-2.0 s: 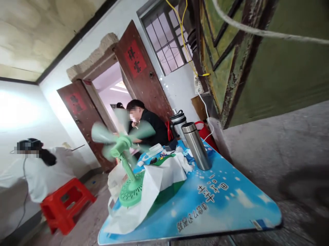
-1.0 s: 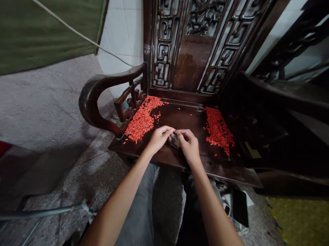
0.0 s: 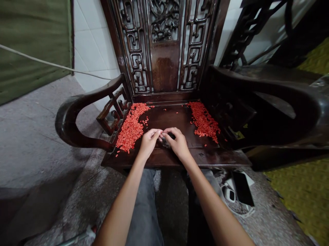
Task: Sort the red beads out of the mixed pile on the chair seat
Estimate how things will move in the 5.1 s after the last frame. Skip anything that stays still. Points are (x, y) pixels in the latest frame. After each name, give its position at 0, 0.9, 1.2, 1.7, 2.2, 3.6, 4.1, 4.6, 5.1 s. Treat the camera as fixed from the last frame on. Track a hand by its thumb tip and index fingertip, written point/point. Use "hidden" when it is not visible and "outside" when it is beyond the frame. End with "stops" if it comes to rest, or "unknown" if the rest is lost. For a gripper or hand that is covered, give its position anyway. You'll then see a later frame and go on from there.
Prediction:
left hand: (161, 131)/(163, 133) (161, 132)/(163, 133) (161, 131)/(163, 136) (150, 129)/(153, 128) (142, 126)/(141, 126) (163, 134)/(164, 133) (162, 133)/(163, 133) (162, 133)/(163, 135) (161, 132)/(162, 137)
right hand: (165, 134)/(164, 135) (164, 134)/(162, 135) (165, 133)/(162, 134) (178, 127)/(181, 120) (168, 133)/(171, 125) (167, 133)/(165, 135) stops

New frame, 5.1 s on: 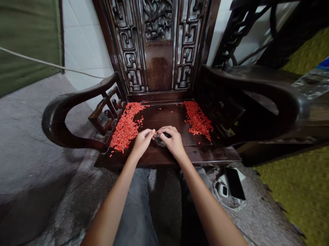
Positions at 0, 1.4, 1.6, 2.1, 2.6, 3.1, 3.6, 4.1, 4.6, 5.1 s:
left hand: (155, 131)/(156, 136) (154, 130)/(155, 136) (154, 130)/(155, 137) (155, 131)/(156, 138) (140, 132)/(138, 129) (136, 129)/(136, 130) (143, 128)/(142, 131) (139, 124)/(139, 128) (159, 128)/(160, 127) (158, 130)/(160, 127)
right hand: (160, 133)/(158, 133) (157, 133)/(156, 132) (158, 133)/(156, 133) (158, 134)/(155, 136) (167, 129)/(173, 118) (161, 133)/(165, 131) (162, 133)/(163, 134) (166, 127)/(164, 132) (163, 129)/(161, 132) (164, 128)/(163, 130)

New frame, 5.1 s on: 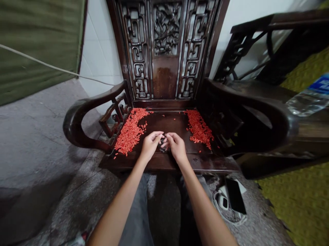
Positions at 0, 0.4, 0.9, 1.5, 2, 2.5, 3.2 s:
left hand: (162, 136)/(163, 133) (162, 138)/(163, 136) (157, 142)/(157, 141) (158, 143)/(159, 143) (158, 143)/(161, 143) (167, 107)/(159, 111) (142, 109)/(140, 111)
right hand: (167, 134)/(166, 136) (165, 136)/(161, 139) (166, 141)/(162, 140) (169, 139)/(164, 141) (168, 137)/(165, 140) (177, 124)/(176, 127) (286, 216)/(271, 205)

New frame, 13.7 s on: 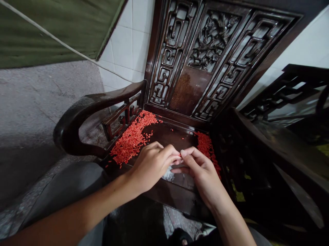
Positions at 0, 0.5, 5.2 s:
left hand: (179, 155)/(178, 158) (177, 156)/(177, 158) (147, 140)/(147, 139)

